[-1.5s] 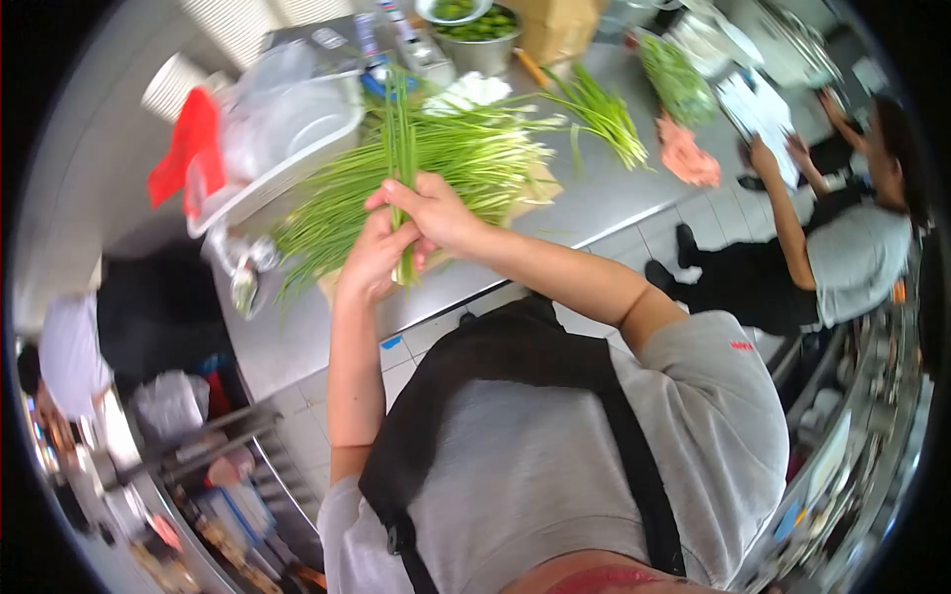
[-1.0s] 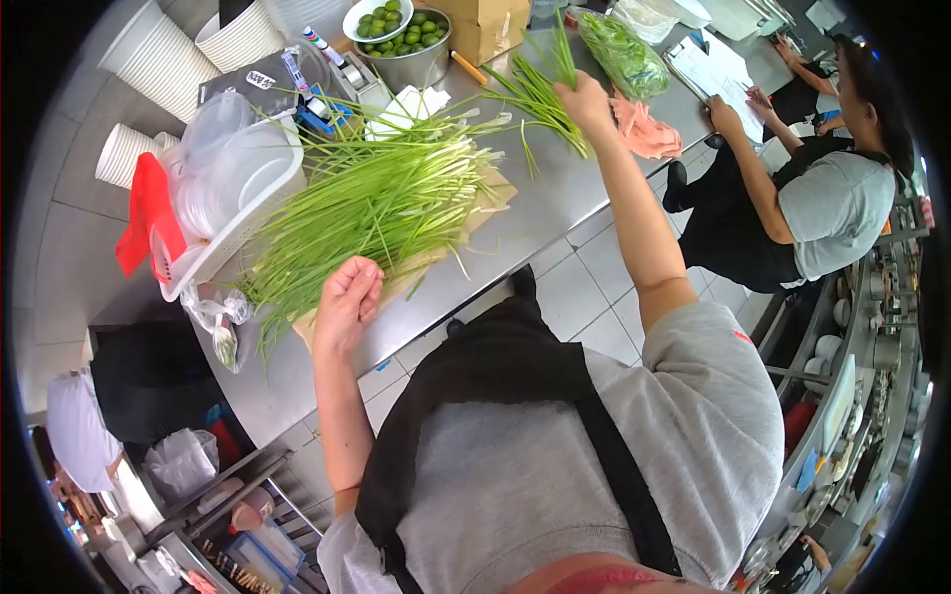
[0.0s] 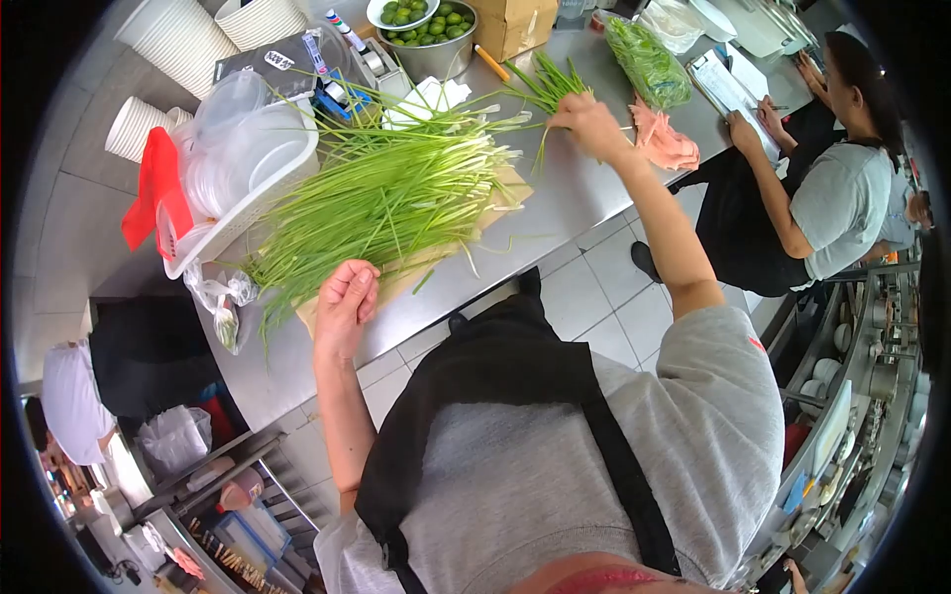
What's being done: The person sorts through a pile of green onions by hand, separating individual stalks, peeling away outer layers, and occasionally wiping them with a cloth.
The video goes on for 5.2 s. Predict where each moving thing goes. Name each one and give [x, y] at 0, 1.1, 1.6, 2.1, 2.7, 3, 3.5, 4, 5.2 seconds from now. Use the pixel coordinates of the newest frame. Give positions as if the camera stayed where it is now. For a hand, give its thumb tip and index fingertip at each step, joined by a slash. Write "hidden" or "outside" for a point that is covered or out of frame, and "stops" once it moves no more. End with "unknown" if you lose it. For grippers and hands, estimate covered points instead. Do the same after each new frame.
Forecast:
bunch of green onions: hidden hidden hidden hidden hidden hidden [304, 193] [286, 181] [334, 224]
green onion stalk: hidden hidden [384, 133] [340, 116] [341, 158] [344, 171] [348, 159] [363, 193] hidden
left hand: [367, 266]/[373, 271] [381, 261]/[388, 267] [341, 300]/[348, 284] [354, 256]/[364, 235] [347, 160]/[352, 151] [353, 170]/[355, 169] [308, 176]/[307, 166] [301, 182]/[305, 168] [350, 216]/[361, 210]
right hand: [571, 120]/[564, 120] [511, 107]/[498, 81] [451, 113]/[446, 113] [400, 108]/[402, 108] [389, 179]/[386, 177] [379, 177]/[382, 172] [399, 183]/[401, 178] [405, 211]/[410, 208] [493, 40]/[481, 22]

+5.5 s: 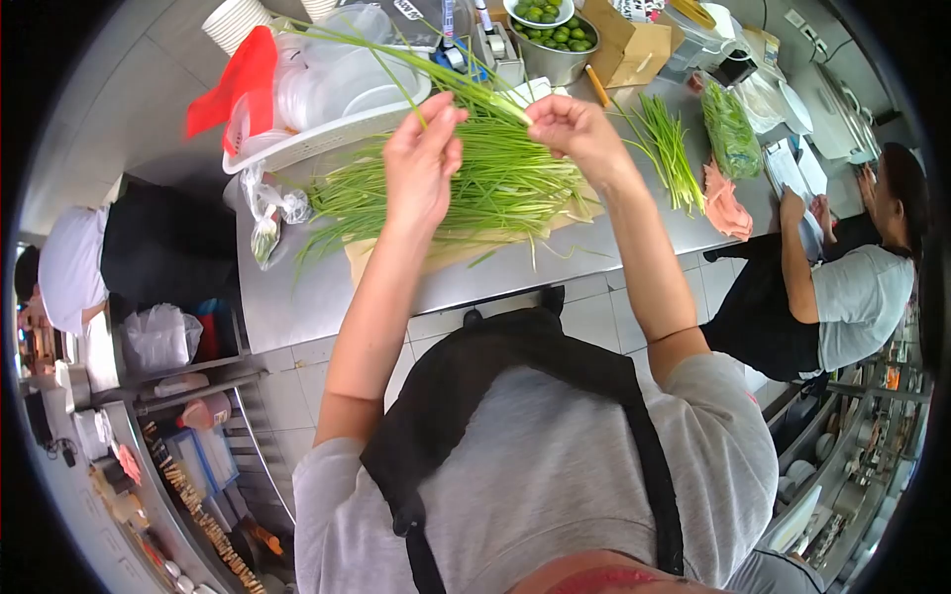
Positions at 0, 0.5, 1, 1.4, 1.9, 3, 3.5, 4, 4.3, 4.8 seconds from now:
bunch of green onions: [415, 110] [431, 135] [393, 133] [425, 151] [425, 148] [377, 150] [415, 152] [449, 151] [405, 145] [414, 147]
green onion stalk: [453, 79] [475, 112] [491, 131] [485, 113] [466, 120] hidden hidden hidden hidden hidden
green onion stalk: hidden hidden hidden hidden hidden hidden [530, 59] [474, 117] [437, 136] [431, 114]
left hand: [446, 107]/[449, 96] [471, 129]/[473, 122] [413, 123]/[411, 121] [454, 144]/[448, 138] [453, 143]/[451, 142] [389, 148]/[394, 156] [430, 144]/[442, 137] [486, 134]/[481, 138] [441, 129]/[436, 138] [421, 134]/[449, 128]
right hand: [532, 127]/[528, 118] [488, 147]/[489, 144] [505, 172]/[512, 174] [493, 160]/[498, 160] [496, 145]/[497, 132] [500, 154]/[495, 142] [587, 106]/[593, 98] [516, 169]/[521, 159] [516, 151]/[522, 155] [473, 162]/[476, 157]

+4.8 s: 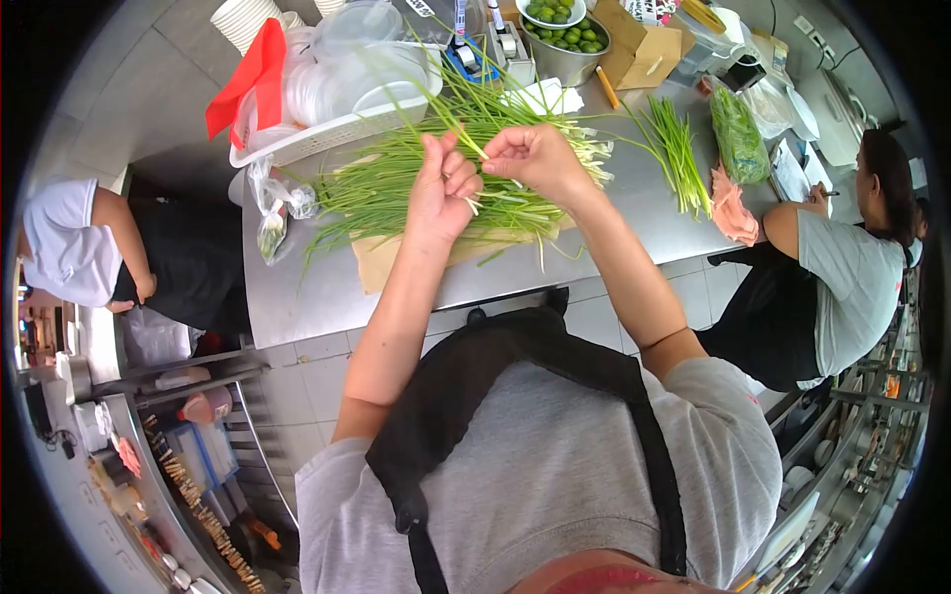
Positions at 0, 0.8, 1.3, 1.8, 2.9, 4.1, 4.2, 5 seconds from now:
bunch of green onions: [425, 146] [444, 163] [379, 184] [423, 174] [425, 148] [381, 147] [381, 147] [313, 155]
green onion stalk: [443, 113] [477, 139] hidden hidden hidden hidden hidden hidden
green onion stalk: hidden hidden [503, 110] [508, 115] [483, 122] [417, 157] hidden hidden
left hand: [433, 133]/[461, 127] [467, 170]/[479, 178] [376, 183]/[393, 187] [425, 170]/[442, 177] [457, 126]/[466, 119] [387, 134]/[396, 133] [385, 135]/[395, 135] [298, 139]/[309, 133]
right hand: [485, 162]/[487, 157] [506, 105]/[484, 100] [550, 142]/[545, 135] [564, 143]/[566, 142] [517, 153]/[519, 150] [569, 132]/[564, 129] [580, 117]/[573, 114] [509, 194]/[505, 190]

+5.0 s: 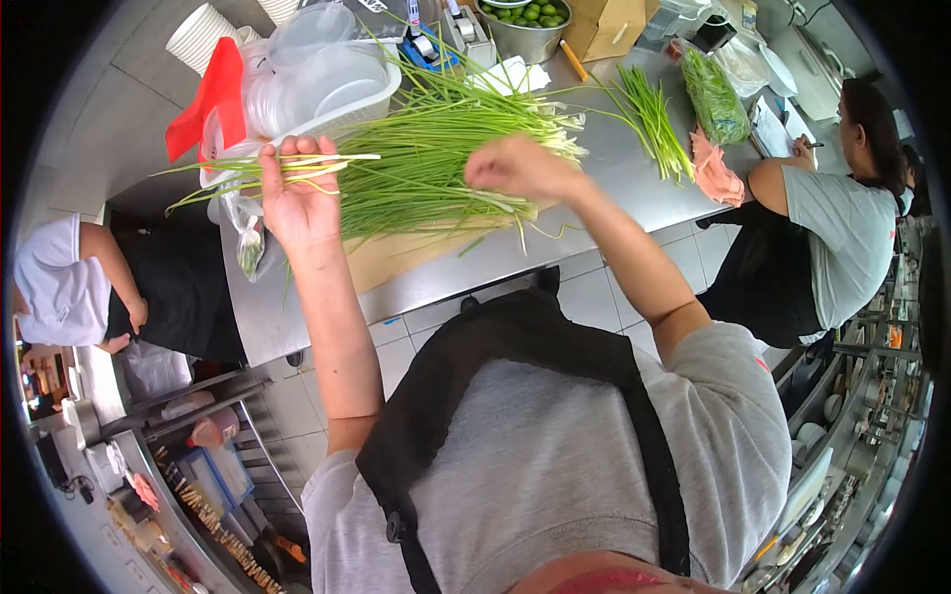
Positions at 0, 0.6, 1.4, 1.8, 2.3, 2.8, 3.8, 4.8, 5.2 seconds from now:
white cloth: [510, 77] [510, 77] [510, 77] [508, 82] [509, 27] [428, 86] [455, 107] [537, 83] [537, 83]
bunch of green onions: [275, 168] [324, 162] [411, 148] [388, 151] [388, 128] [395, 138] [446, 132] [418, 137] [414, 139]
green onion stalk: hidden [552, 32] [444, 123] [415, 124] hidden hidden hidden hidden hidden
left hand: [258, 155]/[268, 147] [326, 148]/[342, 141] [443, 132]/[442, 131] [424, 142]/[421, 130] [425, 115]/[419, 111] [440, 143]/[438, 138] [446, 168]/[445, 166] [416, 167]/[426, 156] [418, 169]/[427, 164]
right hand: [480, 179]/[475, 176] [573, 69]/[569, 66] [470, 129]/[471, 130] [516, 60]/[513, 55] [546, 27]/[554, 24] [444, 95]/[470, 75] [453, 93]/[477, 75] [454, 87]/[431, 89] [467, 46]/[457, 40]

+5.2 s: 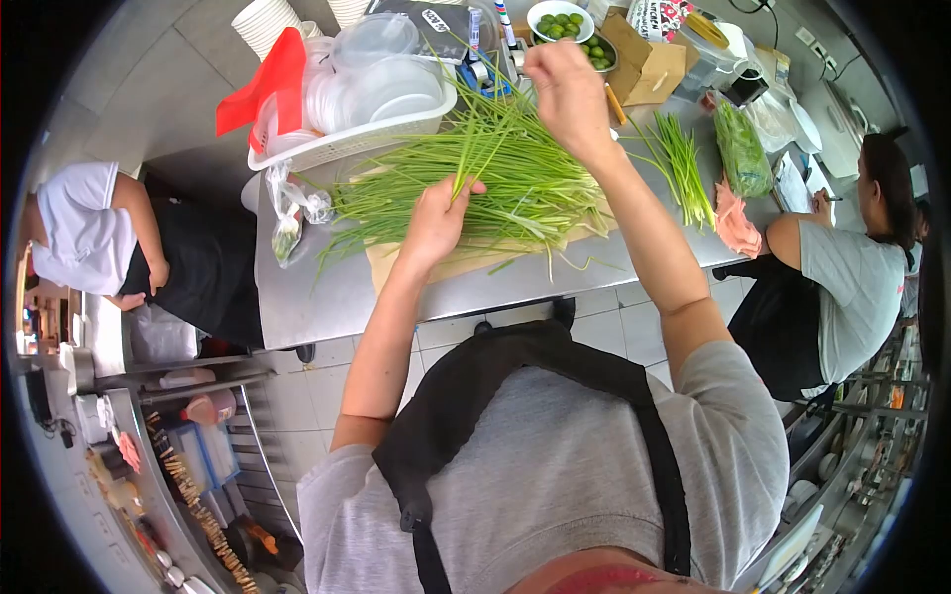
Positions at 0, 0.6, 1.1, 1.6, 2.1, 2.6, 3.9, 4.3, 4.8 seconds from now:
bunch of green onions: [468, 156] [471, 153] [432, 158] [451, 152] [509, 164] [697, 172] hidden hidden hidden
left hand: [466, 184]/[475, 182] [478, 185]/[491, 190] [442, 140]/[458, 139] [463, 140]/[478, 133] [407, 115]/[433, 113] [392, 153]/[390, 160] [487, 255]/[487, 222] [468, 252]/[472, 232] [464, 250]/[476, 220]
right hand: [529, 78]/[521, 71] [495, 129]/[490, 121] [492, 144]/[495, 143] [468, 178]/[467, 136] [560, 186]/[560, 182] [700, 181]/[710, 181] [554, 166]/[555, 155] [556, 200]/[555, 203] [581, 109]/[579, 106]

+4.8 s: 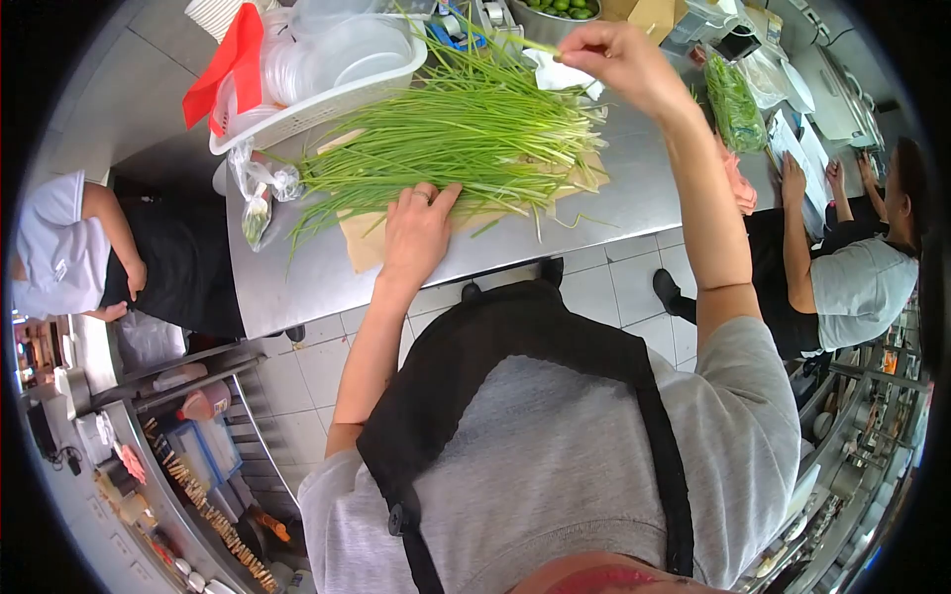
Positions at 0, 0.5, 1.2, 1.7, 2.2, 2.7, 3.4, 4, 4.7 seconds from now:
green onion stalk: [498, 36] [451, 84] [425, 94] [435, 95] [449, 99] [432, 101] [377, 112] [419, 165] [448, 145]
left hand: [443, 214]/[454, 181] [463, 86]/[466, 76] [404, 88]/[409, 89] [432, 84]/[444, 82] [443, 98]/[442, 94] [418, 92]/[418, 92] [372, 108]/[367, 101] [429, 158]/[436, 151] [461, 146]/[470, 139]
right hand: [566, 57]/[564, 53] [513, 106]/[511, 104] [517, 96]/[521, 98] [470, 121]/[469, 119] [470, 121]/[474, 122] [463, 102]/[463, 98] [515, 78]/[504, 65] [543, 143]/[547, 135] [582, 44]/[580, 43]

